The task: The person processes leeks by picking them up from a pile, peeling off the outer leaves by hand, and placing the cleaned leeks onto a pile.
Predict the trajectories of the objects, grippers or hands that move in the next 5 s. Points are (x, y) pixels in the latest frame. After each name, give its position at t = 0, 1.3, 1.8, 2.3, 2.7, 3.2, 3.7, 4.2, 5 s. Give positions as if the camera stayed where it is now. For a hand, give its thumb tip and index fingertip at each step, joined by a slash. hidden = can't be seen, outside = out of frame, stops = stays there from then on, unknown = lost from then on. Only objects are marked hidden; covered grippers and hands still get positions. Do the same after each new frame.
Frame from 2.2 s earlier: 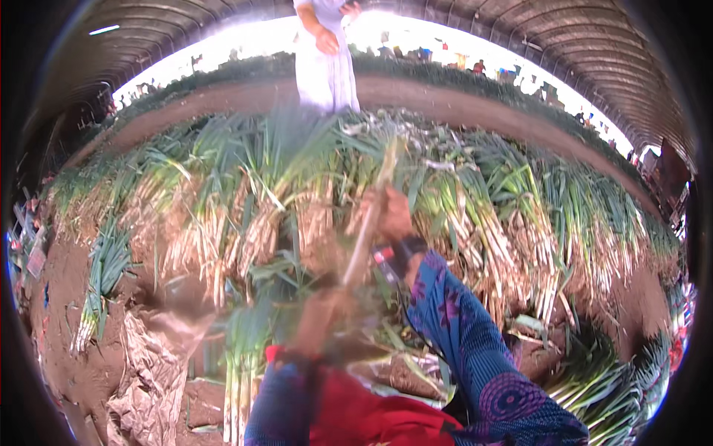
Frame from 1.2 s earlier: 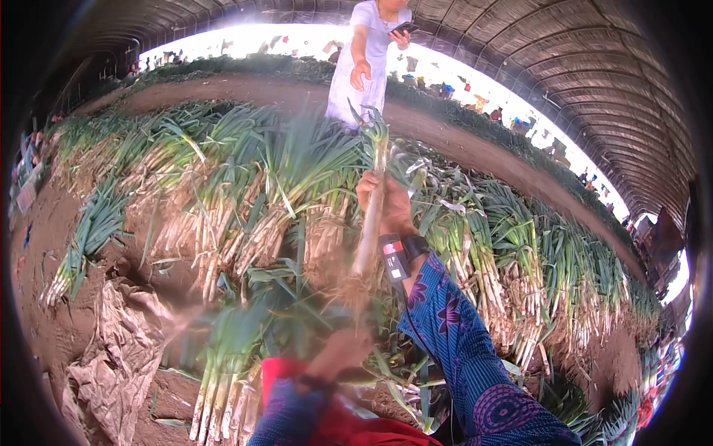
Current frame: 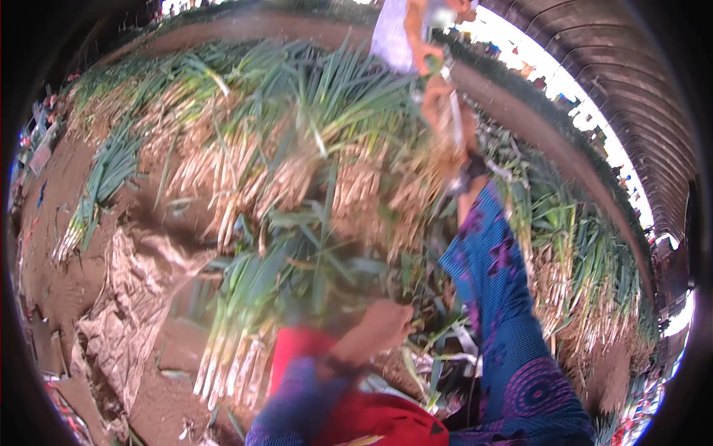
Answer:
bunch of loose leek leaves and peelings: (373, 284) (373, 284) (416, 307) (446, 321) (454, 311) (451, 304) (445, 302) (430, 314) (381, 323)
left hand: (410, 328)/(404, 321) (414, 370)/(415, 363) (418, 377)/(425, 359) (407, 368)/(411, 351) (392, 347)/(388, 338) (357, 340)/(336, 331) (367, 342)/(351, 335) (394, 345)/(379, 337) (323, 337)/(316, 334)
right hand: (458, 86)/(453, 80) (364, 270)/(375, 257) (363, 326)/(367, 316) (470, 323)/(470, 326) (462, 318)/(472, 313) (448, 314)/(456, 318) (453, 316)/(453, 312) (422, 342)/(420, 339) (448, 324)/(455, 315)

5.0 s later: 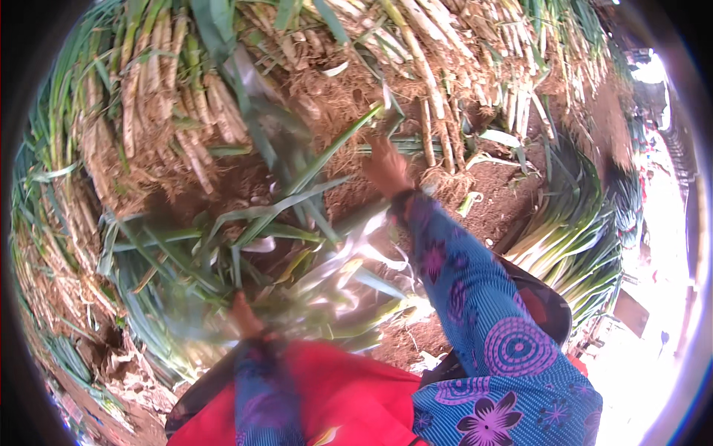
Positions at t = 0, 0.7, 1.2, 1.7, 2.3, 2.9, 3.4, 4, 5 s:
bunch of loose leek leaves and peelings: (267, 245) (266, 259) (245, 271) (277, 268) (296, 276) (292, 279) (308, 275) (304, 272) (322, 279)
left hand: (242, 295)/(239, 291) (243, 296)/(235, 289) (262, 291)/(251, 291) (267, 285)/(244, 290) (292, 270)/(262, 263) (274, 276)/(252, 273) (291, 285)/(273, 281) (294, 291)/(272, 289) (361, 303)/(355, 304)
right hand: (366, 160)/(368, 141) (387, 160)/(384, 151) (256, 193)/(248, 188) (351, 209)/(358, 204) (396, 292)/(399, 287) (386, 271)/(384, 267) (404, 283)/(417, 277) (368, 238)/(373, 235) (349, 302)/(349, 287)

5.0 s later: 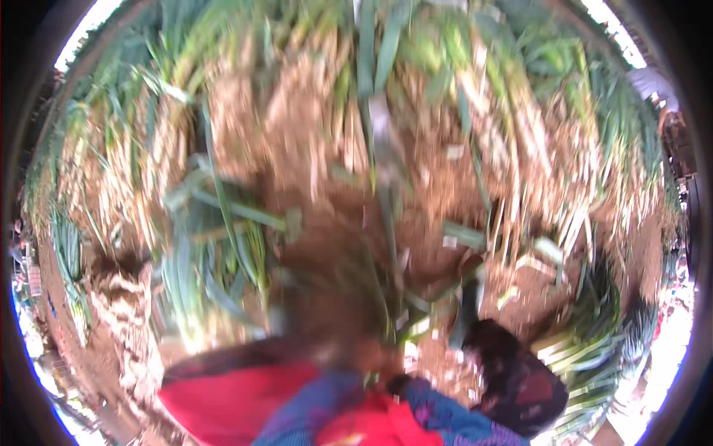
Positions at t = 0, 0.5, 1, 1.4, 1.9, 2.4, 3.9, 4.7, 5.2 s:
bunch of loose leek leaves and peelings: (362, 318) outside hidden hidden hidden hidden hidden hidden hidden
thick leek with green leaves: hidden hidden (219, 314) (219, 314) (215, 321) (201, 343) (176, 204) (321, 239) (341, 240)
right hand: (376, 347)/(380, 334) outside (403, 324)/(394, 319) (429, 324)/(418, 322) (436, 330)/(425, 331) (438, 320)/(433, 322) (416, 323)/(396, 321) (407, 364)/(387, 359) (414, 366)/(399, 357)

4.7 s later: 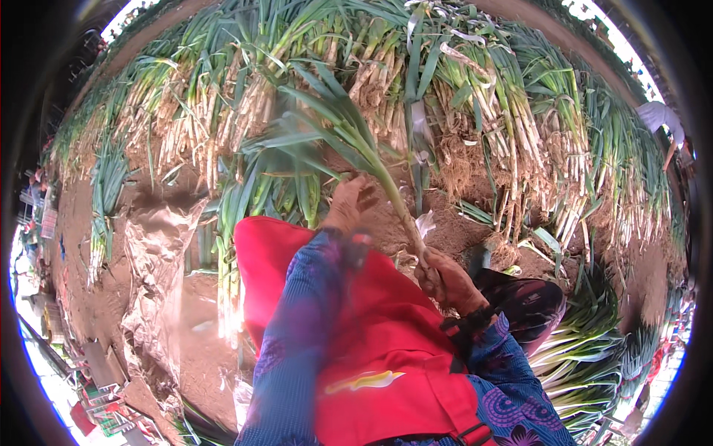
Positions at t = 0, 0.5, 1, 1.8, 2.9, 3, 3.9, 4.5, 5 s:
thick leek with green leaves: (375, 167) (384, 181) (389, 189) (388, 173) (394, 142) (394, 142) (401, 144) (402, 150) (370, 134)
left hand: (365, 174)/(368, 172) (375, 172)/(369, 167) (387, 178)/(377, 169) (385, 186)/(390, 193) (393, 123)/(383, 104) (393, 123)/(383, 104) (401, 134)/(399, 113) (395, 134)/(400, 120) (346, 96)/(357, 92)
right hand: (431, 252)/(414, 255) (435, 261)/(422, 261) (431, 258)/(416, 258) (456, 262)/(444, 260) (404, 151)/(397, 146) (403, 151)/(397, 146) (416, 150)/(402, 151) (400, 173)/(389, 179) (406, 211)/(400, 220)

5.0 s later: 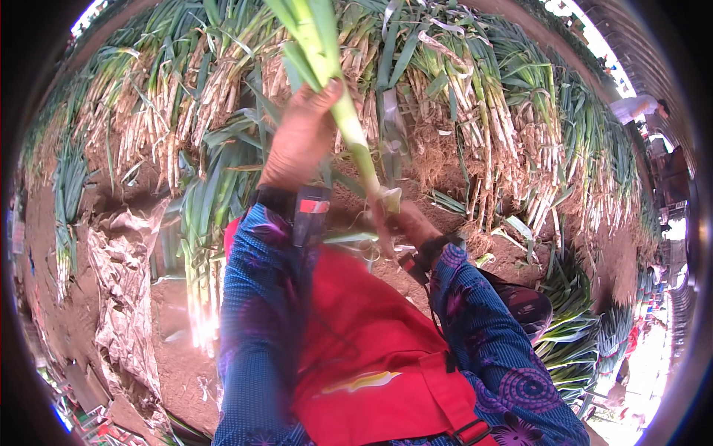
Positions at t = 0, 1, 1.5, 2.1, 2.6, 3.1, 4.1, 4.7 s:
thick leek with green leaves: (349, 123) (336, 138) (340, 145) (314, 134) (280, 134) (302, 130) (275, 151) (361, 151)
long green leek leaf: hidden hidden hidden (350, 199) (367, 222) (395, 223) (384, 242) (377, 205)
pale strip of leek skin: hidden hidden hidden (412, 177) (497, 205) (540, 224) (499, 318) hidden
left hand: (336, 81)/(346, 78) (330, 88)/(321, 87) (341, 100)/(328, 97) (291, 89)/(275, 97) (236, 105)/(232, 125) (266, 123)/(250, 101) (210, 119)/(207, 110) (350, 137)/(355, 130)
right hand: (386, 205)/(379, 213) (367, 188)/(365, 185) (365, 197)/(369, 192) (414, 179)/(418, 182) (508, 200)/(503, 201) (534, 236)/(536, 225) (533, 273)/(527, 262) (409, 236)/(398, 219)

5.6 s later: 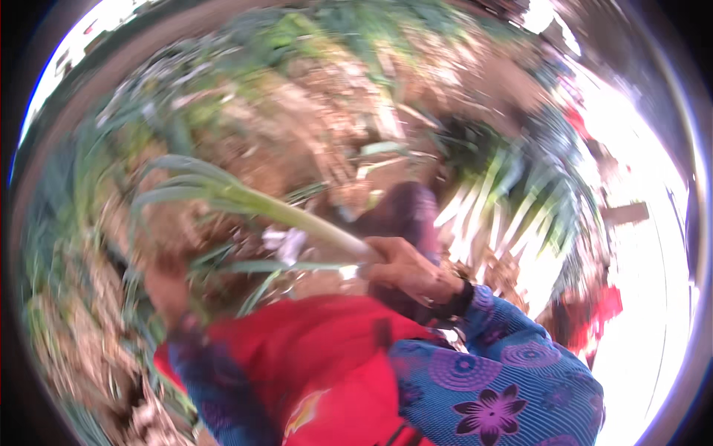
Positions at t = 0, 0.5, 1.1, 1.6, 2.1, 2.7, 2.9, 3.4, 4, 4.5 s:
thick leek with green leaves: (278, 212) (506, 178) hidden hidden hidden hidden hidden hidden hidden hidden
leek with dirty stalk: hidden hidden hidden (227, 376) (227, 376) (236, 364) (225, 357) (180, 392) (153, 403) outside
left hand: (153, 261)/(161, 251) (133, 275)/(136, 271) (205, 411)/(200, 405) (237, 414)/(237, 411) (236, 388)/(227, 386) (269, 357)/(256, 359) (264, 361)/(261, 361) (192, 396)/(202, 394) (173, 413)/(188, 417) outside
right hand: (365, 273)/(356, 261) (498, 224)/(494, 220) (431, 178)/(430, 162) (378, 126)/(374, 127) (386, 127)/(384, 128) (394, 136)/(392, 136) (387, 140)/(385, 141) (300, 207)/(299, 211) (210, 329)/(214, 343) (179, 406)/(188, 417)

